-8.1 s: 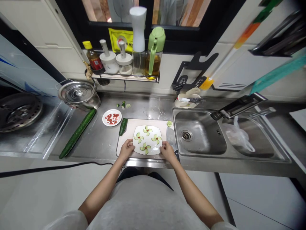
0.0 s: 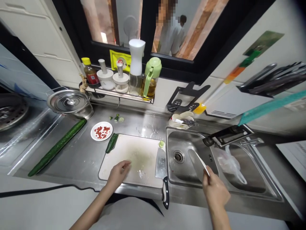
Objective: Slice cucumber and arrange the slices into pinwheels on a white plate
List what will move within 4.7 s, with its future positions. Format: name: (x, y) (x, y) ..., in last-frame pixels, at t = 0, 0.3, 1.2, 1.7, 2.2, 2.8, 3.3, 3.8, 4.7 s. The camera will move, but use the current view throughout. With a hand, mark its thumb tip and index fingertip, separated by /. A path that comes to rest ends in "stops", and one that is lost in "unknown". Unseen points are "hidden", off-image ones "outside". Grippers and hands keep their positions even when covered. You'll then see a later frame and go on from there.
empty white square plate: (199, 162) (197, 159) (147, 129) stops
short cucumber piece: (112, 143) (112, 143) (112, 143) (112, 143) (112, 143) (112, 143) (114, 140) (113, 138) (127, 162)
left hand: (129, 166)/(130, 163) (129, 165)/(131, 162) (123, 165)/(124, 164) (122, 164)/(123, 162) (120, 165)/(122, 164) (117, 160)/(116, 155) (115, 145)/(111, 138) (114, 142)/(112, 134) (127, 167)/(130, 158)
right hand: (206, 171)/(207, 166) (204, 167)/(206, 163) (154, 128)/(154, 128) (153, 129)/(157, 130) (152, 129)/(158, 133) (160, 147)/(162, 147) (163, 173)/(167, 171) (162, 179)/(165, 173) (158, 174)/(159, 176)

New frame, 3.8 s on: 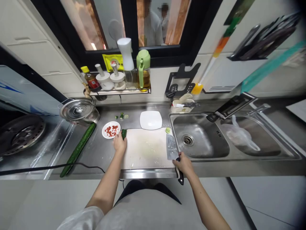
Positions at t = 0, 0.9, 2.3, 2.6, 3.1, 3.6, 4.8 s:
black-handled kitchen knife: (174, 155) (169, 149) (150, 147) (149, 147) (148, 145) stops
short cucumber piece: (123, 135) (140, 152) (137, 154) stops
left hand: (125, 137)/(121, 131) (141, 155)/(142, 147) (139, 155)/(141, 150) stops
right hand: (175, 160)/(178, 155) (171, 156)/(172, 159) (156, 163)/(155, 161) (156, 163)/(154, 161) (156, 159)/(153, 160) (154, 157)/(152, 159) (152, 156)/(149, 157)

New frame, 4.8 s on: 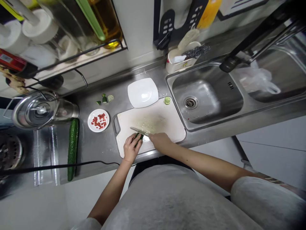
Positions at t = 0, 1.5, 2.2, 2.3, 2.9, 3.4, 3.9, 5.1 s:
black-handled kitchen knife: (144, 133) (160, 132) (155, 131) (153, 133) (150, 138) (149, 136) (148, 135) (147, 134)
thin cucumber slice: hidden (136, 121) (130, 119) stops
left hand: (140, 141)/(141, 134) (135, 121)/(135, 121) (137, 136)/(138, 132) (139, 139)/(140, 135) stops
right hand: (154, 139)/(152, 140) (169, 135)/(167, 131) (162, 138)/(163, 137) (161, 141)/(161, 140) (162, 145)/(160, 144) (162, 143)/(159, 143) (160, 142)/(157, 142) (157, 142)/(154, 141)

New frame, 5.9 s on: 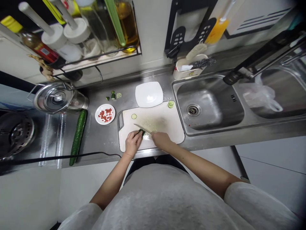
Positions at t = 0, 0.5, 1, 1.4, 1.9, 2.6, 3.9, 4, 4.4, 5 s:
black-handled kitchen knife: (147, 131) (158, 134) (159, 133) (161, 133) (158, 131) (150, 137) (148, 134) stops
thin cucumber slice: hidden (149, 131) (141, 122) (137, 117) stops
left hand: (141, 136)/(143, 132) (144, 131)/(142, 124) (141, 122)/(142, 122) (134, 117)/(135, 115) (135, 122)/(136, 121) (140, 137)/(142, 133) stops
right hand: (155, 137)/(153, 137) (164, 141)/(161, 131) (167, 140)/(165, 132) (170, 140)/(168, 135) (165, 138)/(165, 136) (160, 144)/(159, 143) (159, 141)/(156, 141) (158, 141)/(156, 141) stops

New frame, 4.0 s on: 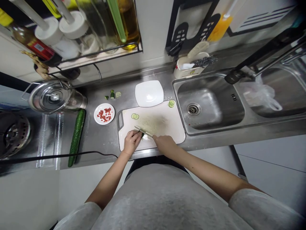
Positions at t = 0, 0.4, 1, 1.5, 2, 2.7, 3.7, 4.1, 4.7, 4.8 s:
black-handled kitchen knife: (148, 134) (149, 134) (149, 133) (149, 132) (149, 131) (162, 134) (169, 130) (167, 128) (153, 139) (153, 138)
short cucumber piece: (138, 135) (139, 135) (139, 135) (140, 135) (139, 135) (144, 131) (138, 138) stops
thin cucumber slice: hidden hidden hidden hidden hidden (149, 130) (139, 117) stops
left hand: (141, 135)/(142, 133) (141, 136)/(142, 133) (141, 135)/(143, 133) (141, 136)/(143, 132) (141, 136)/(143, 133) (150, 128)/(148, 124) (135, 117)/(136, 115) (133, 124)/(134, 123) (139, 136)/(142, 132) (139, 137)/(142, 133)
right hand: (159, 141)/(156, 141) (159, 140)/(156, 140) (157, 139)/(155, 140) (158, 139)/(155, 139) (157, 139)/(155, 138) (166, 140)/(164, 129) (178, 138)/(177, 130) (170, 135)/(172, 133) (160, 144)/(160, 143) (160, 144)/(160, 143)

